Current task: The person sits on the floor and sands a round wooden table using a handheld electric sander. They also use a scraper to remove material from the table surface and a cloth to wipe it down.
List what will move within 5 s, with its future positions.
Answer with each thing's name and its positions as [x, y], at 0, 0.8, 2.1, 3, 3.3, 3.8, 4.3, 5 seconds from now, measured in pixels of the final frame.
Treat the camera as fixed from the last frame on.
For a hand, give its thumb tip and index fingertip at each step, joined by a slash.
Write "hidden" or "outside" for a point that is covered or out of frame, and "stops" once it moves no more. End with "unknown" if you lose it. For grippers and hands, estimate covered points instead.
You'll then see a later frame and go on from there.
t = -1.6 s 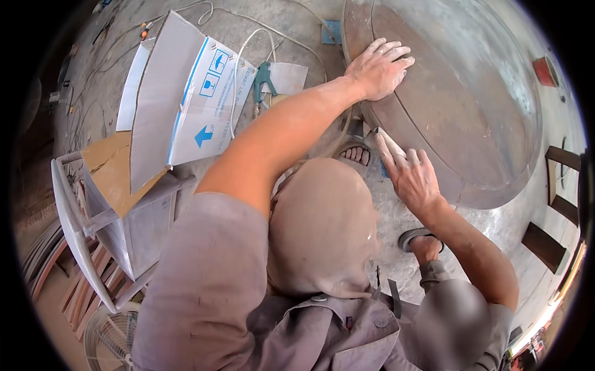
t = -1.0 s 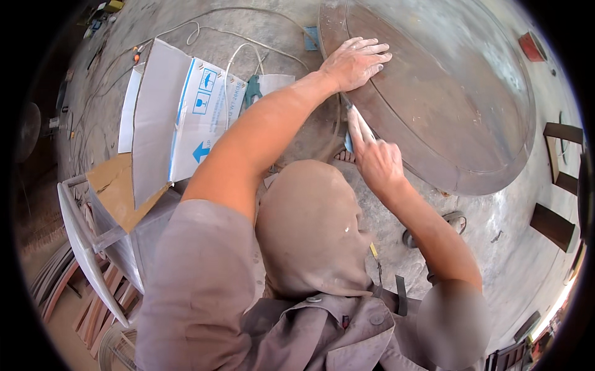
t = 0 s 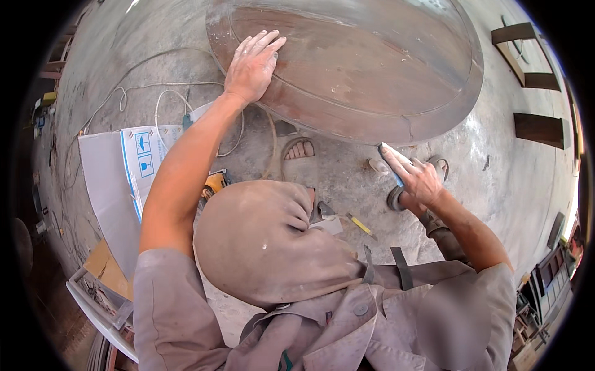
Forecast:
blue-backed sandpaper piece: [392, 164] [404, 162] [390, 144] [268, 101] [238, 70] [250, 79] [264, 103] [272, 100]
left hand: [273, 55]/[284, 37] [267, 57]/[279, 39] [314, 129]/[304, 93] [272, 102]/[259, 96] [240, 71]/[229, 66] [254, 76]/[238, 68] [269, 103]/[246, 89] [269, 98]/[267, 88]
right hand: [403, 174]/[382, 147] [417, 178]/[402, 147] [396, 157]/[392, 132] [345, 66]/[344, 42] [345, 67]/[343, 43] unknown

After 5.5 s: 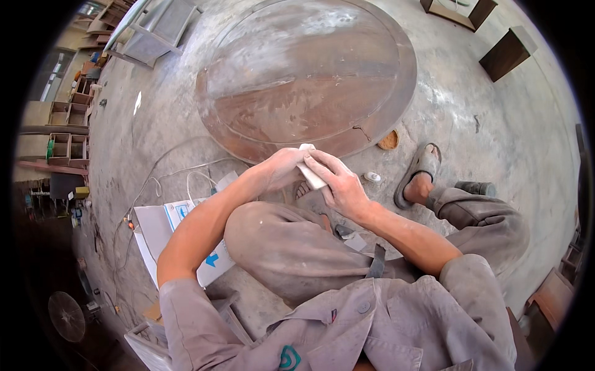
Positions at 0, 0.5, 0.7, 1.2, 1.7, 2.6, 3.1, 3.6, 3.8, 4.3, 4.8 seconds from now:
blue-backed sandpaper piece: [311, 167] [399, 134] [397, 125] [389, 116] [366, 125] [377, 125] [365, 128] [364, 129] [367, 130] [372, 136] [386, 137]
left hand: [314, 155]/[323, 158] [277, 116]/[273, 101] stops
right hand: [319, 180]/[307, 156] [406, 153]/[392, 136] [401, 139]/[391, 121] [392, 131]/[382, 115] [375, 146]/[357, 127] [382, 146]/[365, 124] [373, 150]/[356, 130] [376, 150]/[356, 130] [377, 151]/[359, 130] [382, 157]/[364, 136] [391, 159]/[375, 136]

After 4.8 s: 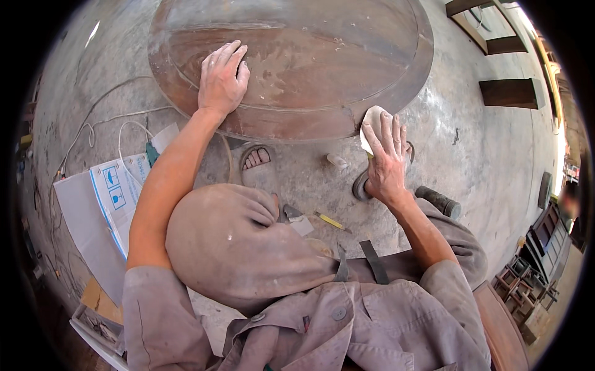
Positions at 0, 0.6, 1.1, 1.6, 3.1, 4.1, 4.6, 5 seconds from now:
blue-backed sandpaper piece: [374, 126] [361, 132] [368, 120] [358, 113] [343, 117] [403, 89] [381, 85] [381, 85]
yellow-handled scraper blade: [332, 222] [332, 222] [332, 222] [332, 222] [332, 222] [332, 222] [326, 211] [345, 199]
right hand: [371, 151]/[363, 123] [364, 155]/[356, 126] [366, 148]/[361, 116] [358, 139]/[350, 107] [341, 143]/[337, 114] [409, 90]/[412, 86] [330, 218]/[333, 207] [316, 219]/[317, 211]

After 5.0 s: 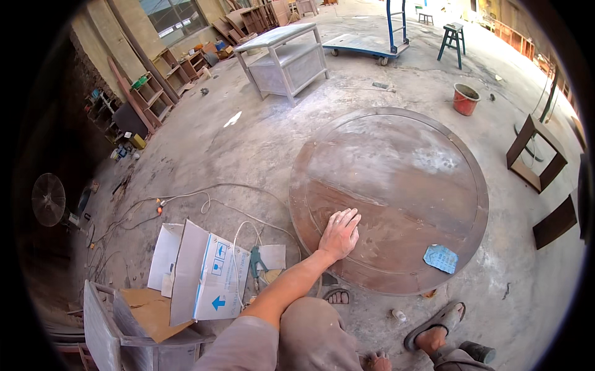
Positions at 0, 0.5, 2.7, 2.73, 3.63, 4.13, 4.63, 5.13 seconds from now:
yellow-handled scraper blade: [399, 342] [442, 314] [438, 286] [436, 286] [437, 285] [435, 284] [437, 295] [427, 296]
right hand: [365, 360]/[369, 354] [445, 317]/[435, 299] [443, 298]/[425, 287] [442, 299]/[425, 288] [444, 298]/[425, 287] [441, 297]/[425, 284] [441, 307]/[432, 289] [421, 310]/[424, 288]

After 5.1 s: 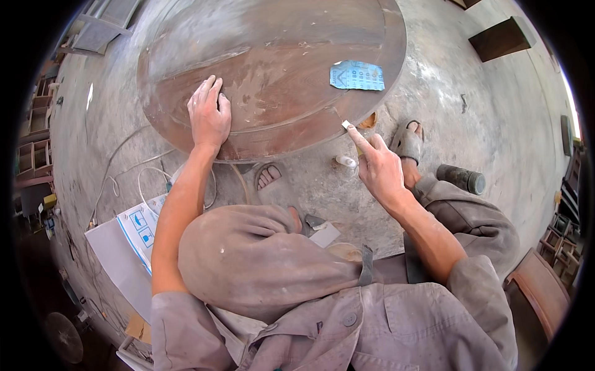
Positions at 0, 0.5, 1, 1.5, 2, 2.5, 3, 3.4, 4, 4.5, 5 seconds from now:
yellow-handled scraper blade: [356, 138] [356, 139] [355, 134] [349, 123] [348, 120] [351, 129] [348, 128] [349, 128] [343, 124] stops
right hand: [363, 154]/[351, 127] [363, 156]/[350, 126] [362, 153]/[348, 123] [360, 145]/[345, 117] [358, 143]/[343, 113] [358, 146]/[343, 118] [354, 145]/[338, 117] [363, 149]/[342, 118] [354, 147]/[338, 117] stops

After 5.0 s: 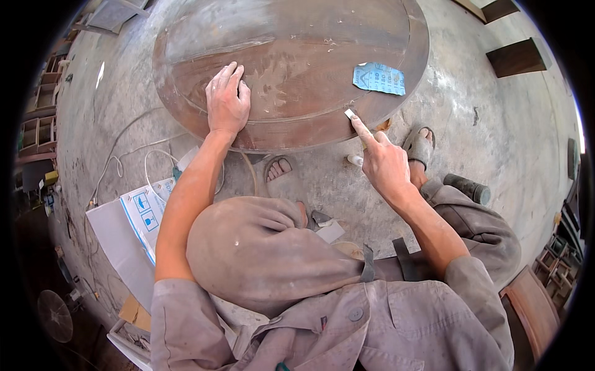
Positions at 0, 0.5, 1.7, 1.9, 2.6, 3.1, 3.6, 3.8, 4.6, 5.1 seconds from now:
yellow-handled scraper blade: [361, 127] [366, 129] [400, 117] [393, 116] [422, 68] [426, 61] [294, 162] [309, 179] [339, 195] [339, 195]
right hand: [369, 148]/[354, 114] [372, 150]/[360, 118] [380, 130]/[399, 110] [378, 128]/[401, 112] [410, 67]/[414, 64] [416, 63]/[421, 52] [307, 174]/[304, 147] [312, 192]/[309, 178] [380, 118]/[381, 115] [373, 114]/[378, 107]

